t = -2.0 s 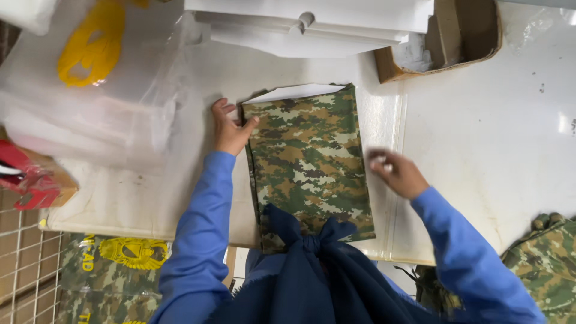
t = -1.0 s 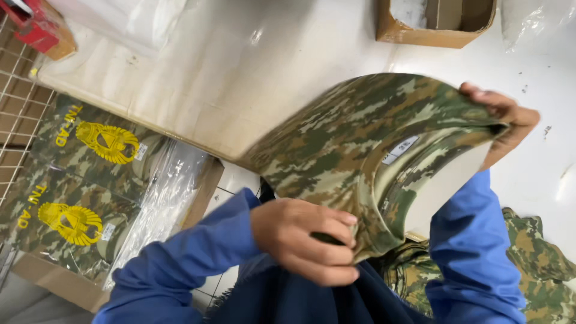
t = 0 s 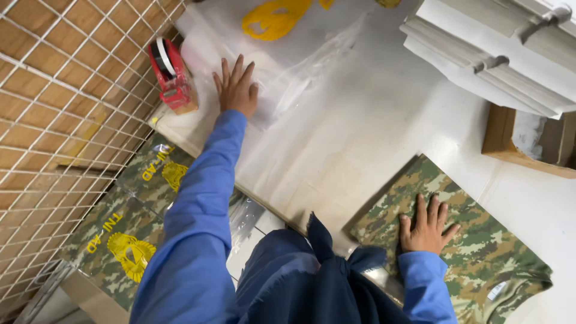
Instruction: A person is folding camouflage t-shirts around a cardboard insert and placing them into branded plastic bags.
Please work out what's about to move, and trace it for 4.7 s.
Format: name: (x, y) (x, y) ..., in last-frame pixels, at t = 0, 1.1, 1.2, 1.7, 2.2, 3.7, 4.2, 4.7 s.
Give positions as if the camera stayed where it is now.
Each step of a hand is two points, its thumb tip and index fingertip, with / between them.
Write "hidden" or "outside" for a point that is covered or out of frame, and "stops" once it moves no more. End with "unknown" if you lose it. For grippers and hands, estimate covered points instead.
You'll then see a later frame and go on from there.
folded camouflage t-shirt with insert: (445, 248) (461, 233) (464, 230) (464, 230) (464, 230) (429, 250) (411, 221) (432, 220)
clear plastic bag with yellow logo: (270, 40) (279, 34) (309, 40) (330, 85) (331, 87) (347, 101) stops
left hand: (262, 89)/(261, 66) (305, 42)/(295, 45) (355, 73)/(344, 75) (361, 135)/(357, 130) (329, 143)/(326, 152) (357, 168)/(365, 163) (330, 182)/(314, 166) (332, 187)/(326, 182)
right hand: (405, 219)/(422, 200) (406, 194)/(426, 178) (371, 175)/(396, 158) (341, 166)/(345, 163) (350, 157)/(349, 157) (423, 194)/(425, 195) (441, 175)/(444, 180) (357, 206)/(354, 184)

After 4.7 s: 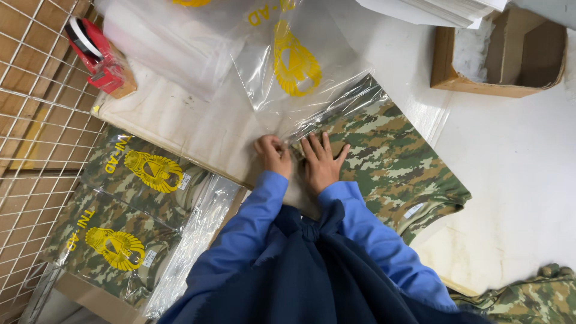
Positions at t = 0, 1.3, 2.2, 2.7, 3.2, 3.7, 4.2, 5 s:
folded camouflage t-shirt with insert: (383, 162) (325, 151) (323, 134) (273, 168) (93, 249) (98, 252) hidden hidden
clear plastic bag with yellow logo: (297, 63) (327, 135) (327, 140) (286, 164) (133, 233) (120, 242) hidden hidden
camouflage t-shirt: (527, 303) (527, 303) (527, 303) (527, 303) (527, 303) (527, 303) outside outside
left hand: (285, 147)/(275, 143) (270, 210)/(265, 213) (279, 229)/(278, 213) (269, 251)/(252, 240) (140, 281)/(112, 282) (159, 235)/(134, 225) (393, 308)/(402, 298) outside
right hand: (311, 161)/(302, 140) (372, 226)/(380, 230) (393, 234)/(386, 221) (341, 230)/(331, 200) (171, 244)/(163, 223) (276, 253)/(274, 238) outside outside

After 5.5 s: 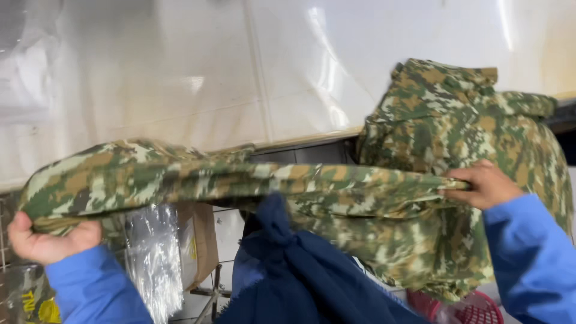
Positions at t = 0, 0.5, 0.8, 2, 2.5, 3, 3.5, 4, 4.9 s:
camouflage t-shirt: (261, 184) (220, 82) (215, 60) (208, 63) (208, 63) (208, 63) (208, 63) (208, 63) (198, 32)
white cardboard insert: hidden hidden hidden outside outside outside (173, 91) (168, 89) (160, 93)
left hand: (19, 219)/(30, 197) (2, 29)/outside (157, 117)/(133, 93) unknown

